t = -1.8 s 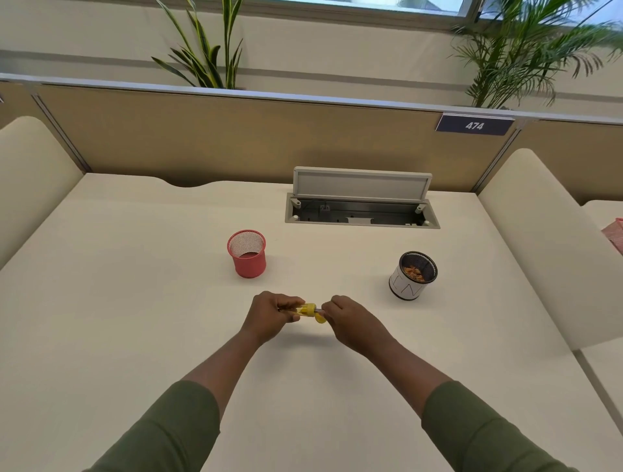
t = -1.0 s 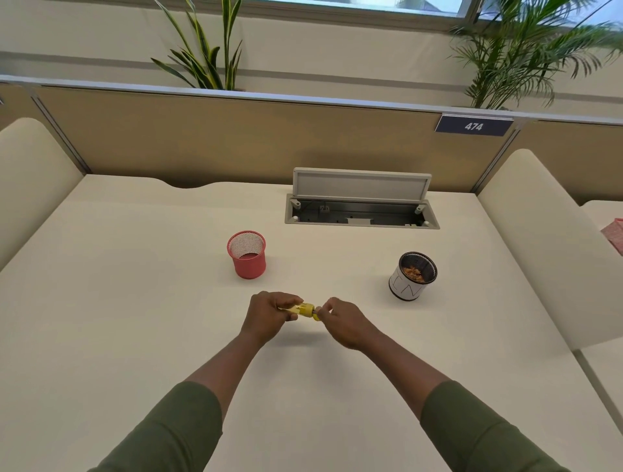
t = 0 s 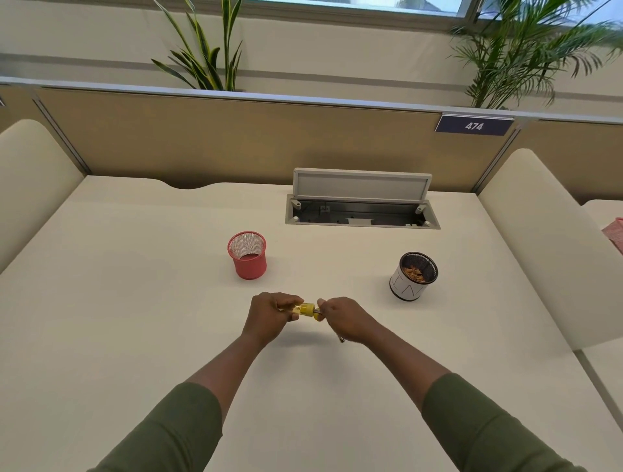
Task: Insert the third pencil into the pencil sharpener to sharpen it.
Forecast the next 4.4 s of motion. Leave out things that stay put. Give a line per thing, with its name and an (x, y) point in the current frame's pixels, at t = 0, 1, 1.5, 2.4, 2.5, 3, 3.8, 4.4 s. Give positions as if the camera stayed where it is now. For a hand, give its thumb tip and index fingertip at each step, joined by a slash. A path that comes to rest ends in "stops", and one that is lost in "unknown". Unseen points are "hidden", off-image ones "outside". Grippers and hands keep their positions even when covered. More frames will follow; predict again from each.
yellow pencil sharpener: (304, 309) (303, 307) (303, 303) (298, 296) (300, 298) (298, 304) (306, 312) (302, 312)
dark striped pencil: (318, 311) (318, 311) (321, 308) (318, 296) (318, 297) (324, 305) (322, 310) (318, 311)
right hand: (322, 303)/(323, 321) (326, 316)/(325, 318) (331, 313)/(330, 317) (324, 299)/(320, 302) (324, 300)/(320, 303) (324, 305)/(317, 304) (327, 308)/(332, 314) (318, 306)/(322, 313)

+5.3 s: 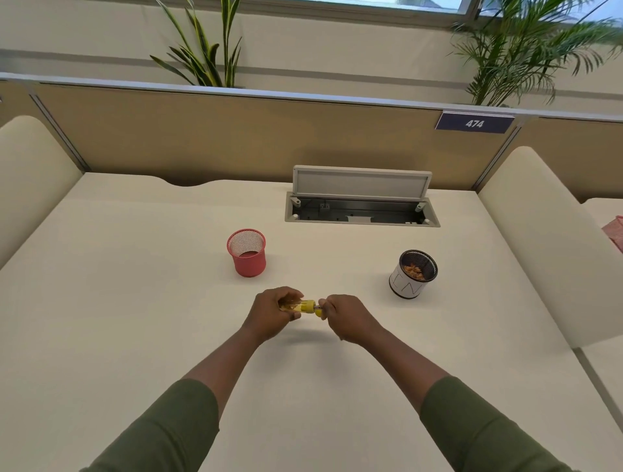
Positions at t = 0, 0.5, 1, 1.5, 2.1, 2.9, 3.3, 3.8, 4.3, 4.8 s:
left hand: (296, 318)/(301, 300) (300, 305)/(306, 302) (295, 310)/(304, 315) (294, 313)/(303, 314) (294, 315)/(297, 320) (296, 313)/(299, 322) (297, 305)/(299, 327) (296, 313)/(296, 325) (292, 313)/(290, 323) (293, 314)/(297, 322)
right hand: (324, 299)/(328, 321) (329, 303)/(324, 301) (329, 308)/(335, 315) (323, 310)/(324, 317) (325, 312)/(328, 316) (321, 303)/(321, 321) (323, 316)/(326, 313) (327, 307)/(327, 326) (322, 314)/(323, 317) (324, 312)/(329, 321)

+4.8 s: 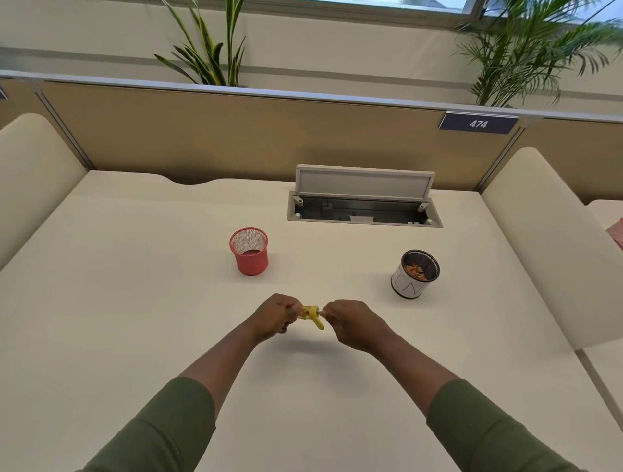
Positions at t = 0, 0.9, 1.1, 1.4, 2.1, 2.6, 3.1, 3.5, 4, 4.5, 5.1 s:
left hand: (295, 313)/(299, 320) (298, 309)/(300, 319) (296, 308)/(301, 315) (292, 310)/(294, 318) (294, 311)/(301, 319) (295, 305)/(293, 317) (296, 310)/(300, 318) (293, 308)/(303, 303) (290, 307)/(298, 312) (290, 308)/(303, 302) (290, 312)/(307, 299)
right hand: (326, 310)/(331, 320) (327, 308)/(332, 313) (324, 304)/(330, 322) (320, 304)/(318, 324) (328, 305)/(337, 314) (322, 299)/(321, 318) (326, 306)/(334, 311) (322, 305)/(323, 323) (325, 309)/(330, 312) (323, 301)/(327, 320) (333, 319)/(332, 318)

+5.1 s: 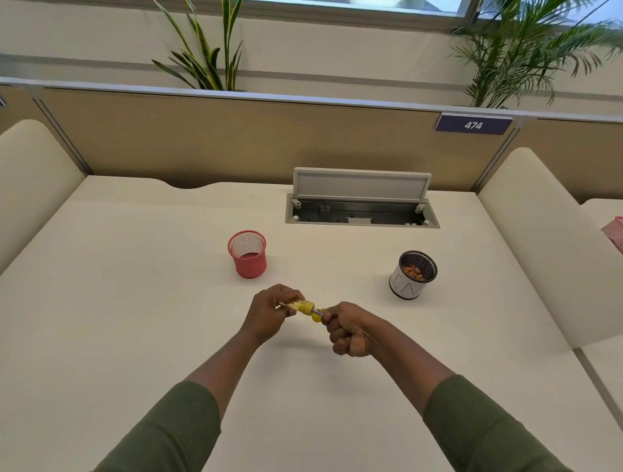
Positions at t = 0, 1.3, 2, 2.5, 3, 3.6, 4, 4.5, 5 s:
left hand: (288, 314)/(305, 301) (294, 312)/(301, 306) (287, 313)/(299, 316) (289, 314)/(301, 307) (288, 311)/(296, 317) (289, 317)/(301, 309) (290, 314)/(294, 322) (288, 318)/(301, 306) (292, 317)/(296, 326)
right hand: (331, 321)/(330, 320) (323, 307)/(323, 309) (324, 315)/(334, 319) (323, 309)/(325, 328) (322, 306)/(329, 312) (319, 301)/(321, 324) (321, 310)/(328, 315) (319, 305)/(323, 326) (318, 310)/(321, 306)

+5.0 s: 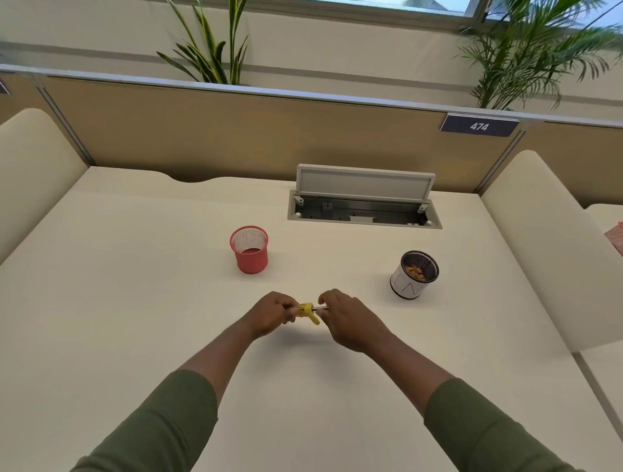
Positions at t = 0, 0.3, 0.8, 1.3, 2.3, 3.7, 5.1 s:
yellow pencil sharpener: (305, 309) (306, 311) (303, 305) (305, 305) (308, 306) (298, 294) (305, 311)
dark striped pencil: (321, 308) (319, 310) (315, 306) (317, 311) (321, 306) (332, 300) (321, 311)
left hand: (293, 314)/(296, 323) (295, 314)/(295, 325) (289, 314)/(302, 302) (291, 313)/(304, 298) (297, 317)/(305, 303) (291, 306)/(296, 296) (293, 321)/(303, 317)
right hand: (320, 307)/(322, 303) (322, 309)/(329, 314) (319, 302)/(323, 320) (325, 320)/(326, 320) (330, 309)/(328, 311) (335, 292)/(330, 311) (324, 313)/(329, 316)

